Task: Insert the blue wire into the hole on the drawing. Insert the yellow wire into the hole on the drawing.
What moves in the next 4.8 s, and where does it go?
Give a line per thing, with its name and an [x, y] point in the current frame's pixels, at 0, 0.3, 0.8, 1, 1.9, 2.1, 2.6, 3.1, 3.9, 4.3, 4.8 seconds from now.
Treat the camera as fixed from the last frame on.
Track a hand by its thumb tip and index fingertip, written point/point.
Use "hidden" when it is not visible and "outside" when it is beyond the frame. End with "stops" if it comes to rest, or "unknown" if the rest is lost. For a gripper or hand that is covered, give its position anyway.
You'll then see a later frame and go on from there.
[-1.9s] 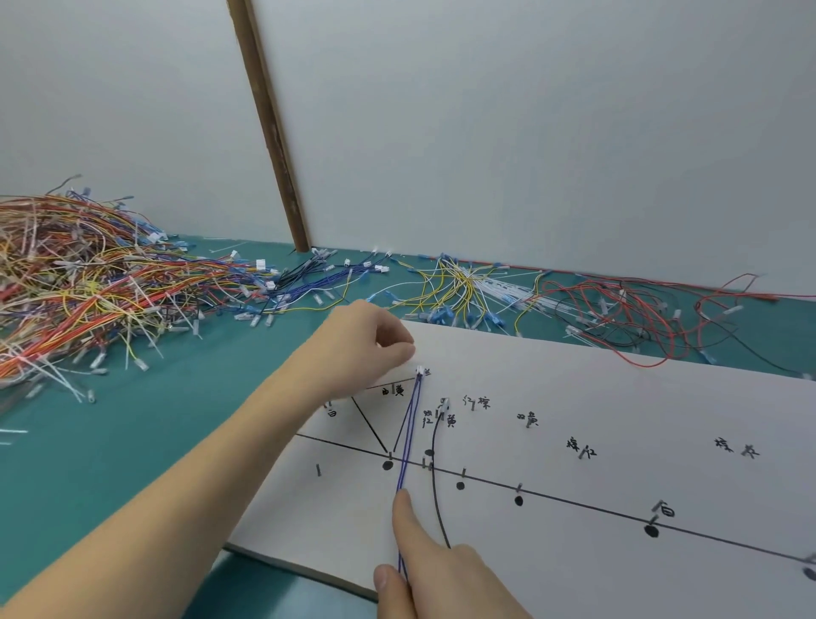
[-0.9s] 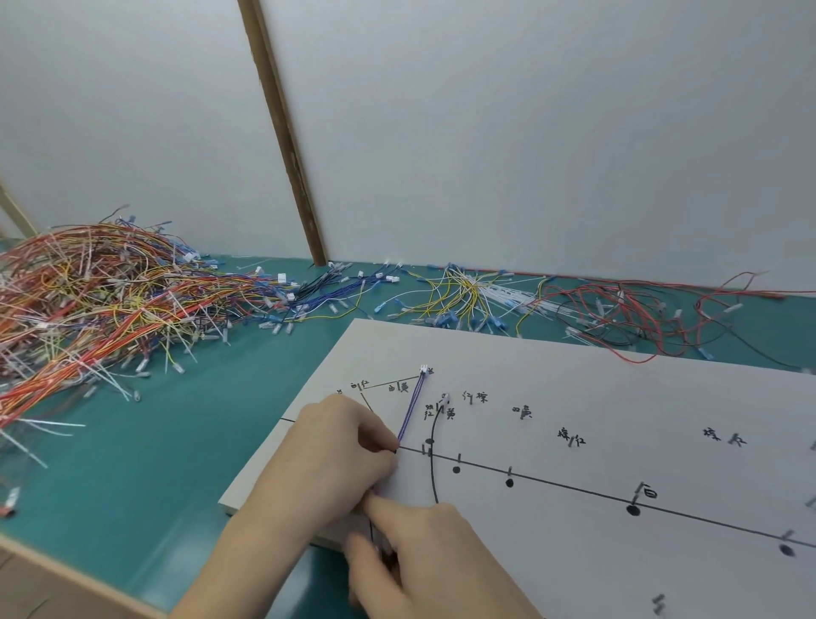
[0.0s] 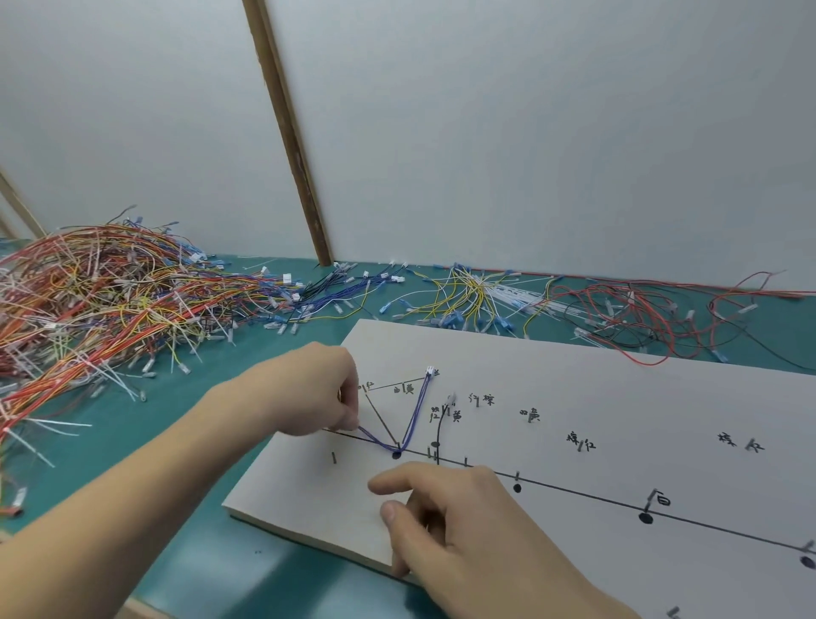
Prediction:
yellow and white wire with blue connectors: hidden hidden hidden hidden hidden hidden hidden hidden [443, 247] [446, 257] [489, 389]
left hand: [353, 419]/[345, 421] [344, 401]/[344, 399] [333, 391]/[347, 382] [335, 389]/[347, 381] [337, 393]/[344, 383] [342, 390]/[348, 390] [394, 331]/[400, 330] [471, 295]/[459, 303] [427, 205]/[434, 210] [434, 247]/[436, 258] [455, 419]/[452, 445]
right hand: [382, 503]/[365, 474] [379, 507]/[360, 483] [372, 521]/[353, 506] [369, 523]/[352, 501] [366, 530]/[350, 497] [365, 528]/[350, 496] [403, 472]/[375, 469] [452, 428]/[426, 425] [451, 433]/[424, 433] [462, 383]/[452, 377] [515, 355]/[489, 357]

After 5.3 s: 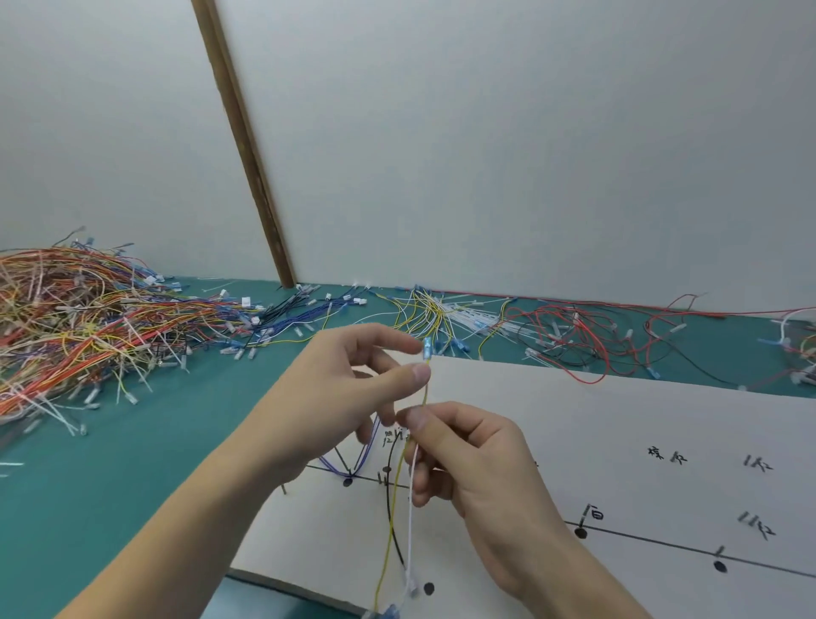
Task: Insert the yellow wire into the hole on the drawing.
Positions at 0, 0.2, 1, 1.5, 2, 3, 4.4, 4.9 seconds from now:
yellow and white wire with blue connectors: [414, 440] [403, 431] [366, 431] [355, 442] [350, 461] [330, 474] [339, 509] [337, 507]
left hand: [428, 371]/[425, 354] [426, 397]/[428, 372] [377, 401]/[408, 380] [364, 350]/[369, 363] [365, 390]/[362, 390] [336, 447]/[332, 444] [333, 497]/[342, 490] [333, 491]/[343, 490]
right hand: [404, 417]/[394, 434] [390, 422]/[382, 443] [391, 426]/[379, 442] [361, 458]/[360, 458] [370, 473]/[357, 455] [375, 513]/[358, 524] [293, 598]/[352, 556] [350, 600]/[355, 613]

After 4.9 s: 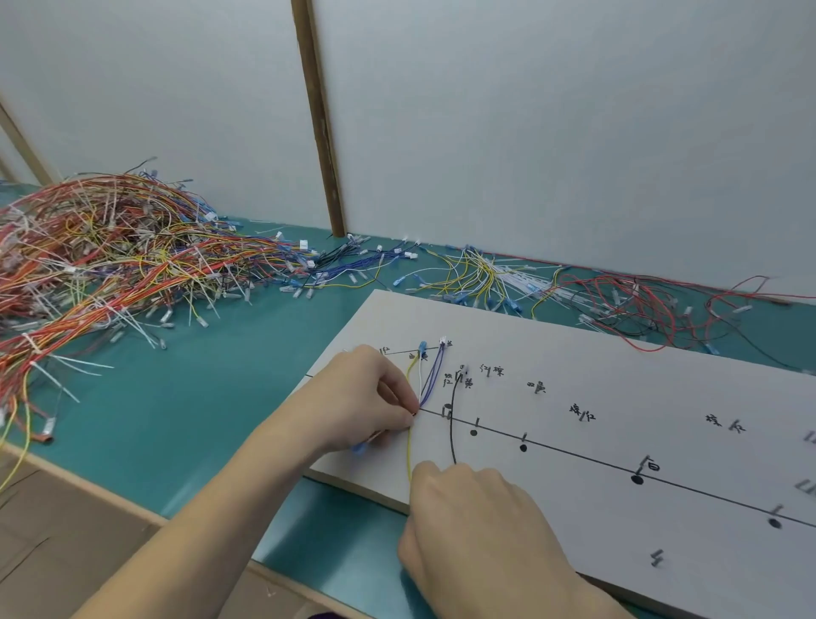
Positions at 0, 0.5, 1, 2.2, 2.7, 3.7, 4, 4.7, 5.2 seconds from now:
yellow and white wire with blue connectors: [411, 428] [424, 425] [435, 414] [428, 416] [430, 417] [431, 417] [436, 416] [425, 416] [421, 413]
left hand: [401, 417]/[410, 417] [405, 405]/[455, 379] [400, 401]/[462, 391] [396, 405]/[456, 387] [397, 405]/[454, 389] [400, 403]/[449, 382] [381, 411]/[453, 385] [399, 408]/[413, 400] [368, 395]/[379, 400]
right hand: [425, 504]/[440, 510] [489, 456]/[461, 461] [494, 407]/[490, 419] [452, 362]/[448, 360] [447, 369]/[447, 364] [457, 360]/[449, 357] [464, 362]/[453, 358] [472, 371]/[465, 383] [468, 364]/[458, 370]

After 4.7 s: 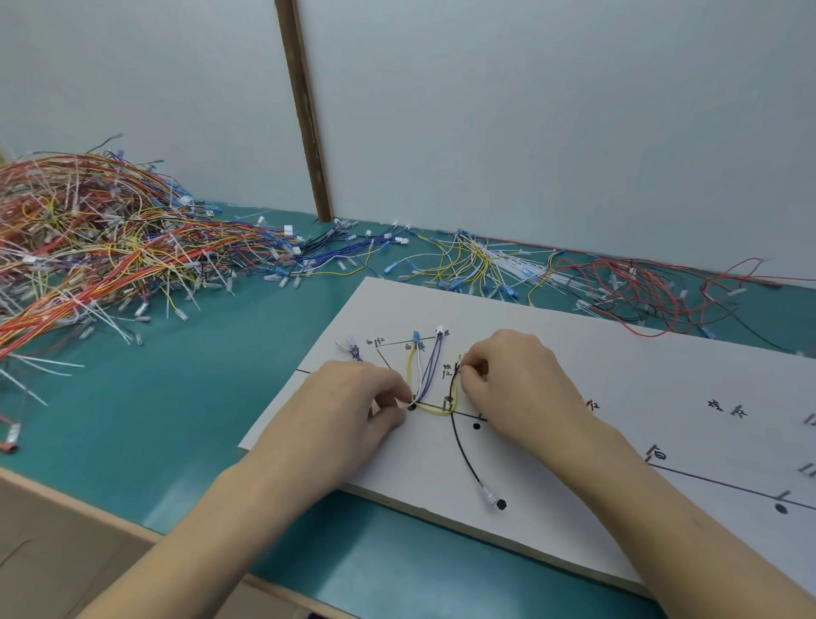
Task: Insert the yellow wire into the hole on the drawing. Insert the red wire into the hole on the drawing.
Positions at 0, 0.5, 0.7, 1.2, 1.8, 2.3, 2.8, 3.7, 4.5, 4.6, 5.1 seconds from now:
yellow and white wire with blue connectors: [426, 410] [421, 407] [422, 408] [415, 357] [412, 362] [412, 362] [411, 362] [416, 350] [411, 406] stops
left hand: [399, 403]/[413, 394] [366, 390]/[378, 395] [355, 361]/[366, 356] [347, 346]/[359, 336] [343, 339]/[365, 341] [344, 335]/[366, 340] [348, 344]/[365, 343] [357, 352]/[358, 332] [368, 299]/[374, 296] [377, 282]/[378, 284] [362, 281]/[365, 293]
right hand: [473, 362]/[466, 374] [469, 355]/[458, 361] [462, 348]/[450, 345] [402, 377]/[381, 377] [397, 383]/[378, 381] [398, 386]/[383, 382] [393, 387]/[379, 386] [397, 392]/[387, 398] [531, 363]/[504, 356] [559, 335]/[533, 326] [605, 234]/[590, 230]

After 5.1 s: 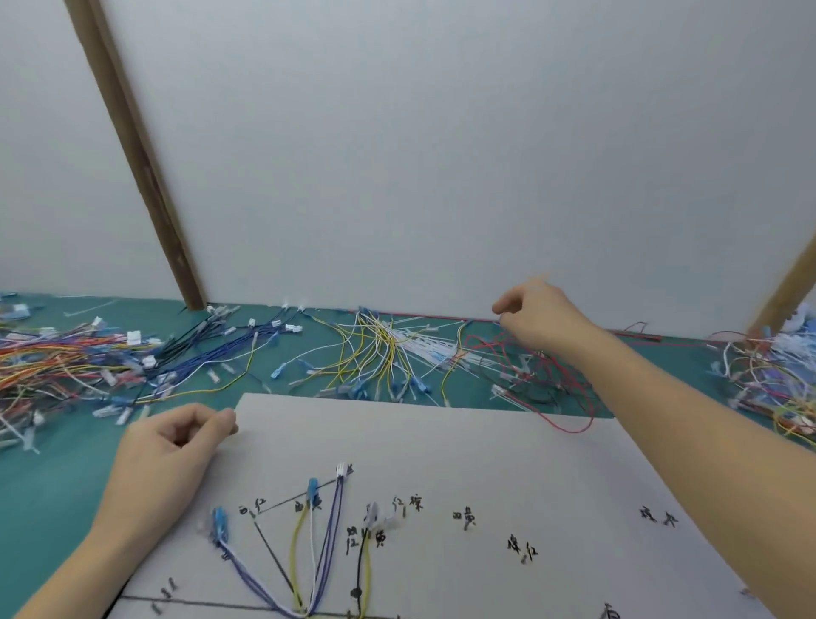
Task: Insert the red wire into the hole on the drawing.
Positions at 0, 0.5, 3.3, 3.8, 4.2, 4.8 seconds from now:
long straight red wire: hidden [515, 321] hidden outside outside outside
right hand: [510, 316]/[494, 310] [450, 316]/[440, 318] unknown

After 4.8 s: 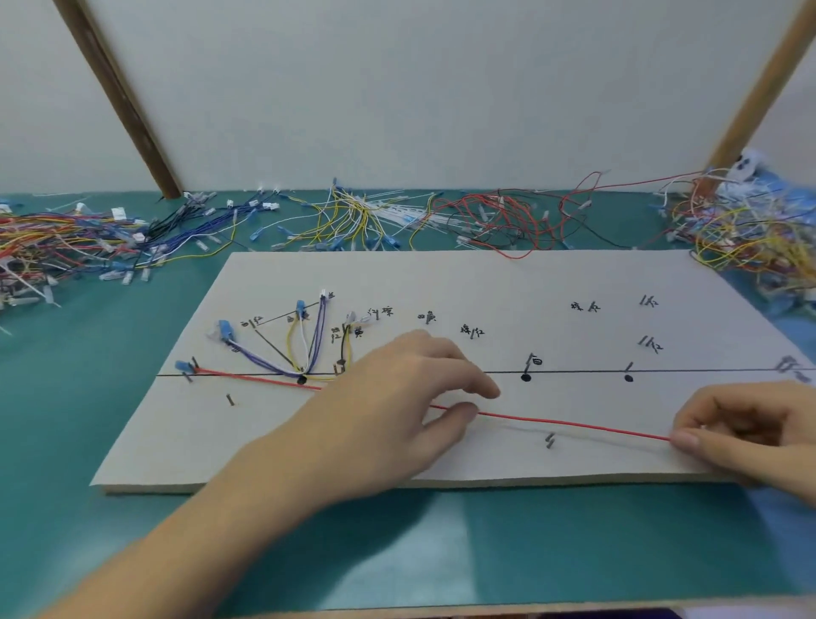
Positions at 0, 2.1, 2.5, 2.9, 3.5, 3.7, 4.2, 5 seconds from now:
long straight red wire: [485, 413] hidden hidden hidden [295, 420] hidden hidden hidden
kinked red wire with dark branch: hidden [492, 205] hidden hidden hidden [550, 80] [560, 115] [500, 58]

